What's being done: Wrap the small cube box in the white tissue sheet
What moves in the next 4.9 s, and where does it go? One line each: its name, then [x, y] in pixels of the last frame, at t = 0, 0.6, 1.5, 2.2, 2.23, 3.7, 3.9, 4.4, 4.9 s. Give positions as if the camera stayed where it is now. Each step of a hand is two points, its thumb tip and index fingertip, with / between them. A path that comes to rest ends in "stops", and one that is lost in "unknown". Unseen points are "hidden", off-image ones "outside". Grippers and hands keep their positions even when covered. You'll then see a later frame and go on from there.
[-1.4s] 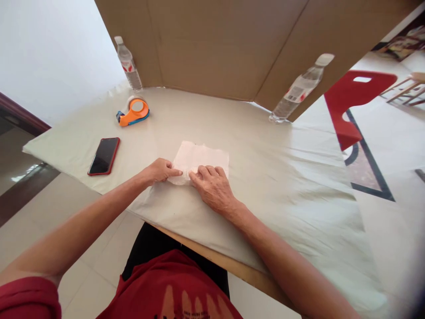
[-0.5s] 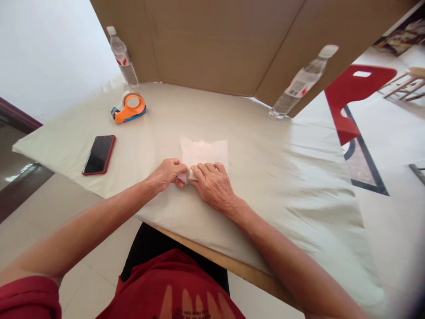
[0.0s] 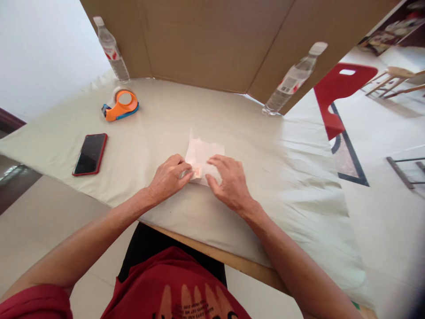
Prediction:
white tissue sheet: [204, 161] [205, 161] [198, 159] [196, 160] [195, 160] [197, 175] [196, 179] [197, 170] [197, 166]
left hand: [190, 171]/[191, 171] [192, 175]/[196, 174] [191, 176]/[198, 176] [194, 173]/[198, 162] [194, 173]/[198, 161] [196, 175]/[194, 160] [193, 175]/[192, 169] [193, 175]/[198, 165] [194, 169]/[186, 161]
right hand: [209, 174]/[207, 163] [209, 174]/[221, 158] [199, 165]/[211, 150] [210, 165]/[211, 146] [210, 163]/[210, 145] [198, 174]/[191, 171] [194, 192]/[191, 172] [201, 164]/[201, 172] [200, 166]/[208, 150]

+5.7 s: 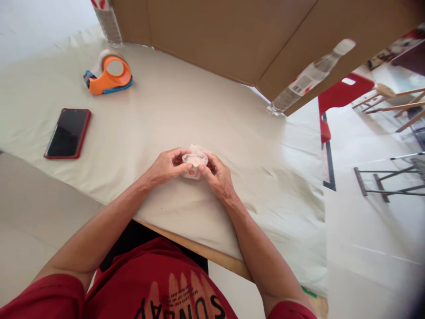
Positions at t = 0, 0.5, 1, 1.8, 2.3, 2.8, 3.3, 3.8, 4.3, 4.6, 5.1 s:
white tissue sheet: [195, 162] [194, 166] [193, 165] [193, 170] [194, 166] [192, 163] [190, 165] [188, 164] [188, 164] [191, 164] [195, 154]
small cream cube box with red logo: [193, 168] [193, 172] [193, 171] [192, 174] [193, 168] [191, 163] [190, 164] [189, 163] [190, 163] [191, 163] [197, 154]
left hand: [193, 166]/[194, 156] [194, 169]/[195, 163] [194, 165]/[189, 142] [194, 168]/[196, 162] [191, 163]/[191, 148] [191, 156]/[191, 143] [189, 156]/[192, 155] [189, 156]/[190, 154] [188, 158]/[191, 153] [188, 158]/[191, 153] [186, 153]/[182, 140]
right hand: [198, 165]/[198, 154] [198, 164]/[193, 163] [194, 168]/[201, 145] [197, 163]/[196, 157] [198, 152]/[197, 158] [193, 154]/[192, 157] [191, 164]/[192, 157] [189, 170]/[187, 155] [188, 170]/[190, 154] [187, 171]/[193, 149] [193, 162]/[201, 144]

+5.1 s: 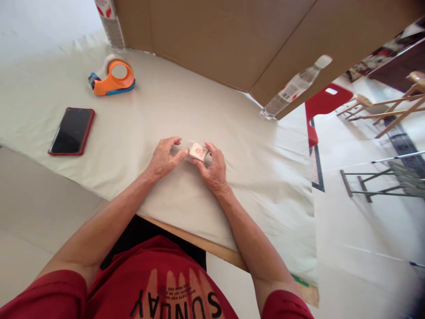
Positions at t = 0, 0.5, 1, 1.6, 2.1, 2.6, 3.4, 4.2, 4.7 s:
small cream cube box with red logo: [198, 152] [193, 160] [194, 163] [195, 166] [194, 166] [189, 161] [189, 162] [220, 155] [230, 158]
left hand: [187, 151]/[183, 140] [192, 159]/[189, 143] [193, 156]/[185, 131] [189, 153]/[194, 146] [187, 155]/[185, 148] [169, 141]/[170, 135] [167, 136]/[179, 138] [189, 177]/[188, 146] [190, 179]/[189, 147]
right hand: [193, 160]/[201, 144] [202, 147]/[203, 140] [201, 125]/[203, 131] [194, 148]/[202, 142] [217, 150]/[216, 156] [219, 154]/[224, 143] [208, 157]/[197, 168] [219, 161]/[219, 151] [218, 153]/[219, 140]

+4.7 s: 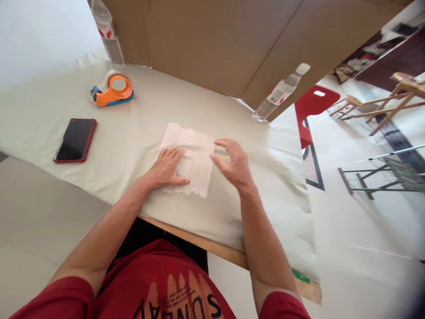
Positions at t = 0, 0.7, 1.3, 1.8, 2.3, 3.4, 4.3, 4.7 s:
small cream cube box with red logo: [225, 159] [239, 163] [239, 163] [239, 163] [239, 163] [236, 152] [185, 163] [186, 162]
left hand: [188, 181]/[185, 150] [187, 163]/[194, 155] [188, 154]/[191, 146] [194, 163]/[193, 145] [196, 164]/[193, 146] [181, 167]/[181, 155] [168, 162]/[174, 159] [170, 189]/[177, 171]
right hand: [212, 154]/[213, 142] [194, 161]/[197, 150] [194, 161]/[199, 150] [187, 147]/[186, 138] [194, 175]/[199, 155] [226, 157]/[233, 141] [187, 169]/[184, 155] [185, 169]/[184, 155]

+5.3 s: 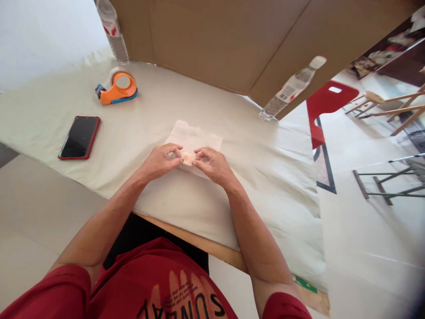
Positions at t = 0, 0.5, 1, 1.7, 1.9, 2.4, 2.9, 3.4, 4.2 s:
white tissue sheet: [193, 150] [191, 150] [190, 148] [185, 157] [185, 153] [185, 151] [192, 149] [199, 150] [200, 154]
left hand: [183, 159]/[180, 161] [185, 159]/[181, 162] [187, 159]/[182, 160] [169, 158]/[160, 147] [170, 156]/[160, 148] [172, 155]/[167, 156] [173, 158]/[170, 158] [179, 162]/[187, 163] [181, 167]/[187, 167]
right hand: [193, 161]/[196, 163] [192, 160]/[196, 163] [191, 159]/[187, 161] [181, 169]/[181, 162] [181, 168]/[180, 161] [181, 167]/[181, 162] [180, 167]/[180, 161] [192, 168]/[185, 146] [210, 165]/[217, 159]

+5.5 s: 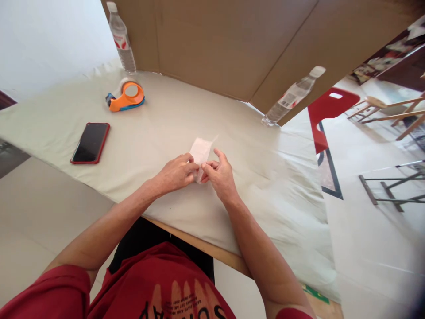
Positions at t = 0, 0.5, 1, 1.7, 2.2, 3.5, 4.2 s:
left hand: [190, 173]/[198, 173] [190, 173]/[198, 155] [186, 169]/[189, 171] [193, 169]/[193, 170] stops
right hand: [203, 164]/[213, 149] [195, 174]/[201, 148] [201, 172]/[202, 149] [211, 167]/[204, 146] [209, 161]/[198, 150] [200, 162]/[190, 156] [203, 163]/[199, 165]

